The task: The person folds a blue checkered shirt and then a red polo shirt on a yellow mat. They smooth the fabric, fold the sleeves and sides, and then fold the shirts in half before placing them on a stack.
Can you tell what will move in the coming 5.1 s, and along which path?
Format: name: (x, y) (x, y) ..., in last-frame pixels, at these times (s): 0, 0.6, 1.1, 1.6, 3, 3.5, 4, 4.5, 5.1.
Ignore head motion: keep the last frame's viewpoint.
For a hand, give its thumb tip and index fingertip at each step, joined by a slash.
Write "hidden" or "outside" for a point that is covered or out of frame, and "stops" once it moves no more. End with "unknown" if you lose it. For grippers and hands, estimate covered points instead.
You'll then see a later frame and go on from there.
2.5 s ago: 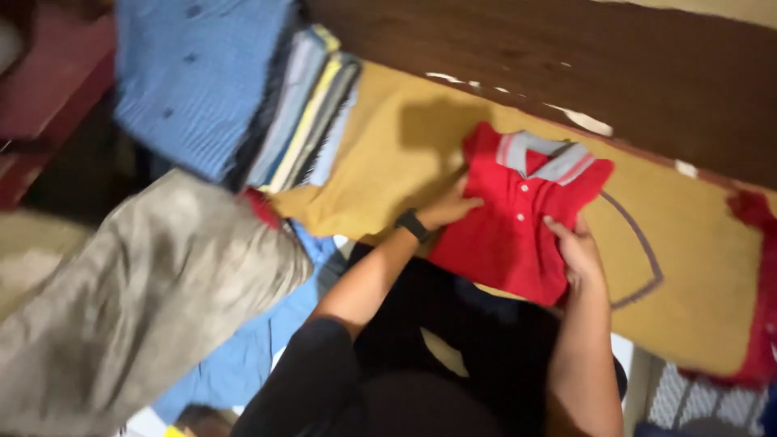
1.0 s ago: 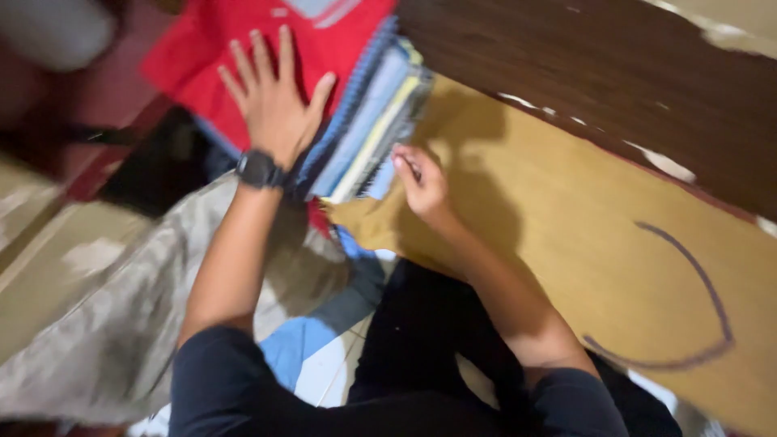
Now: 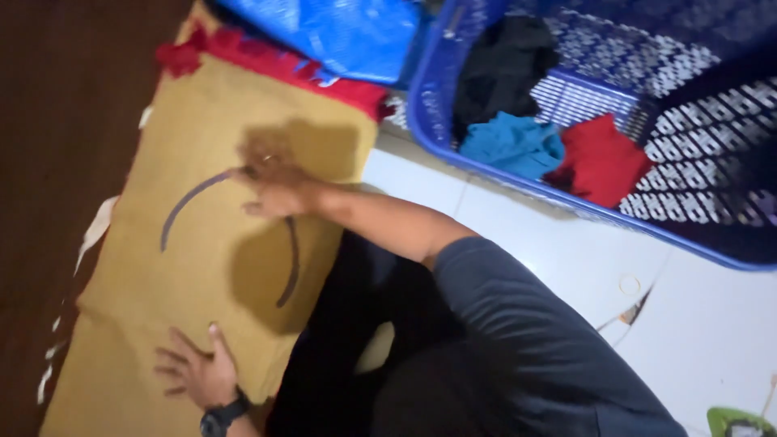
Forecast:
red polo shirt with grey collar: (601, 160) (601, 160) (574, 168) hidden (684, 101) (512, 213) (511, 210) (485, 225) (471, 235)
left hand: (213, 330)/(168, 333) (327, 238)/(316, 216) (482, 165)/(465, 136) (490, 141)/(445, 98) outside (361, 195)/(367, 178) (420, 163)/(418, 148) (322, 185)/(343, 202) (409, 209)/(410, 204)
right hand: (246, 212)/(227, 173) (472, 115)/(481, 113) (548, 143)/(535, 131) unknown

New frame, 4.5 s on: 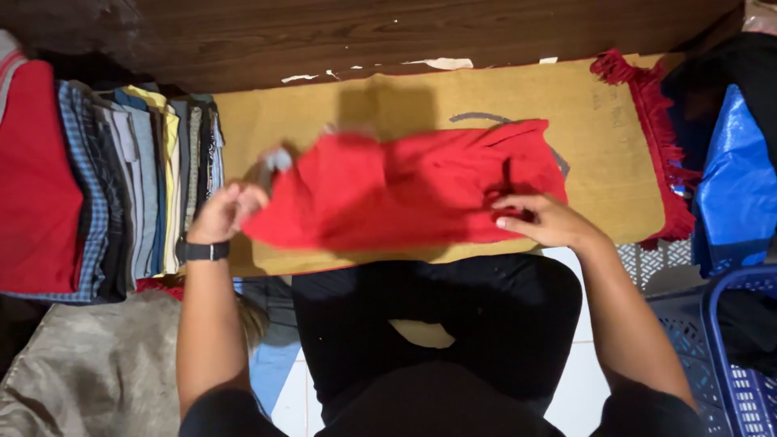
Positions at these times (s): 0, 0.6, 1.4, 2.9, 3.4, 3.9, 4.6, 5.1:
red polo shirt with grey collar: (407, 192) (413, 201) (419, 215) (429, 200) (421, 168) (423, 169) (434, 185) (417, 188)
left hand: (241, 180)/(272, 193) (345, 186)/(345, 181) (277, 191)/(279, 180) (295, 106)/(290, 126) (236, 73)/(229, 81) (273, 145)/(245, 151) (268, 234)/(269, 236) (250, 241)/(217, 222)
right hand: (506, 210)/(496, 195) (495, 162)/(505, 136) (589, 140)/(592, 125) (597, 90)/(606, 85) (605, 39)/(606, 29) (578, 112)/(579, 145) (613, 203)/(621, 211) (575, 179)/(592, 171)

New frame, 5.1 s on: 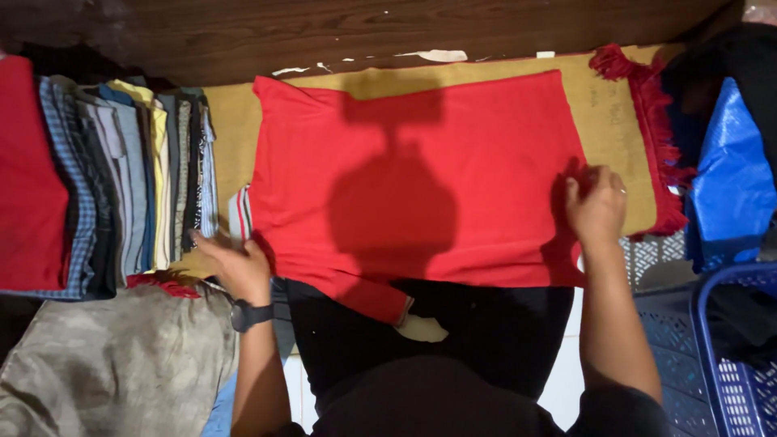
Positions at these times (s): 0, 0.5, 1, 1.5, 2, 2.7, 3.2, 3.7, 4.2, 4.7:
red polo shirt with grey collar: (413, 188) (412, 181) (413, 170) (419, 166) (419, 177) (427, 172) stops
left hand: (245, 241)/(211, 223) (289, 134)/(260, 125) (267, 66)/(259, 54) (272, 51)/(254, 72) (252, 169)/(242, 167) (328, 130)/(295, 111) (329, 133)/(302, 108) stops
right hand: (572, 180)/(589, 173) (524, 117)/(553, 96) (529, 79)/(531, 69) (541, 68)/(565, 61) (563, 138)/(592, 140) (488, 133)/(503, 108) (486, 133)/(503, 109) (487, 130)/(504, 106) (487, 129)/(503, 105) (467, 98)/(481, 74)

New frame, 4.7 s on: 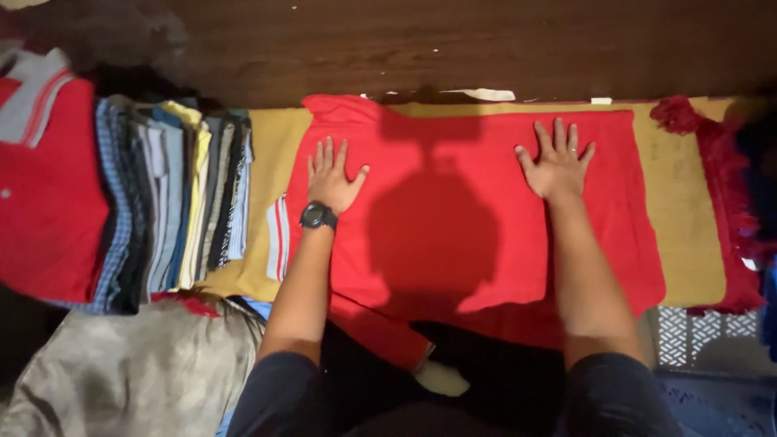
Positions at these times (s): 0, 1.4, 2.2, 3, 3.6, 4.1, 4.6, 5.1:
red polo shirt with grey collar: (467, 218) (472, 212) (470, 246) (468, 249) (472, 252) stops
left hand: (369, 168)/(346, 139) (340, 101)/(318, 100) (325, 213)/(311, 212) (312, 182)/(300, 197) (328, 267)/(336, 257) (325, 200)/(329, 167) (368, 236)/(360, 209) (350, 189)/(367, 166)
right hand: (520, 149)/(536, 125) (575, 124)/(580, 107) (623, 220)/(626, 204) (626, 228)/(626, 207) (610, 238)/(612, 219) stops

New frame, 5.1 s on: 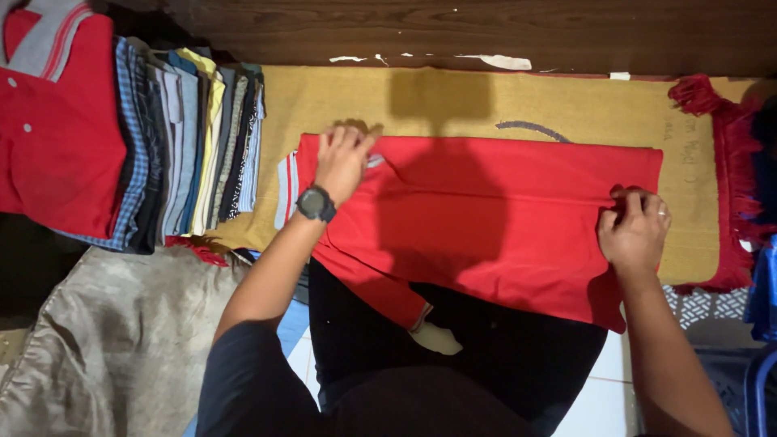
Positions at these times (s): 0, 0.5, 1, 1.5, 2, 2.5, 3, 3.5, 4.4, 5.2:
red polo shirt with grey collar: (476, 221) (467, 219) (462, 213) (469, 171) (468, 181) (468, 183) (468, 183) (468, 187) (474, 185) (476, 191)
left hand: (355, 151)/(373, 127) (337, 146)/(309, 130) (312, 140)/(307, 137) (294, 76)/(284, 74) (318, 183)/(285, 192) (305, 200)/(289, 178) (360, 148)/(364, 137) (352, 143)/(354, 127) (356, 146)/(339, 130) (313, 224)/(305, 211)
right hand: (614, 211)/(619, 194) (651, 173)/(678, 162) (637, 186)/(649, 169) (671, 105)/(691, 89) (619, 196)/(664, 201) (646, 202)/(686, 193) (635, 158)/(634, 153) (642, 171)/(640, 168) (640, 189)/(683, 179) (621, 264)/(661, 276)

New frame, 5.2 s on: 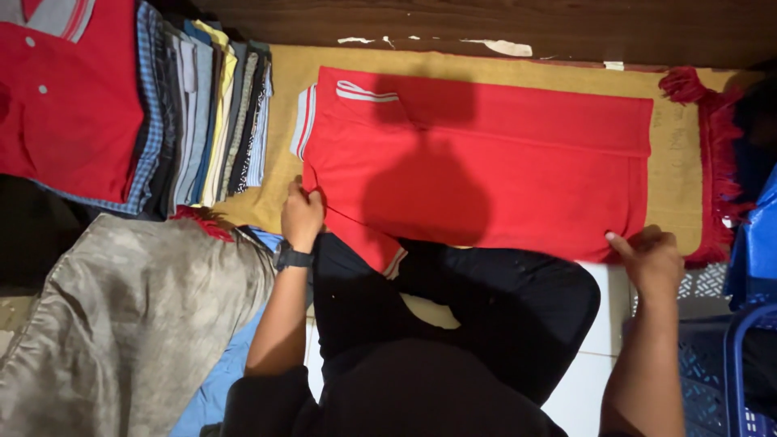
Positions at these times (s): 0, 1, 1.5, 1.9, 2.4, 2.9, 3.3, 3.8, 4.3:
red polo shirt with grey collar: (474, 164) (477, 147) (481, 146) (480, 143) (481, 141) (478, 142) stops
left hand: (315, 193)/(307, 182) (299, 138)/(299, 132) (354, 178)/(351, 186) (324, 137)/(313, 140) (336, 165)/(317, 158) (323, 161)/(313, 148) (317, 172)/(309, 179) (308, 180)/(296, 179) (315, 164)/(306, 160)
right hand: (607, 235)/(643, 247) (659, 185)/(652, 177) (627, 171)/(645, 175) (616, 165)/(643, 178) (646, 183)/(654, 187) (655, 183)/(659, 188) (641, 187)/(651, 208) (642, 201)/(660, 206) (637, 204)/(657, 182)

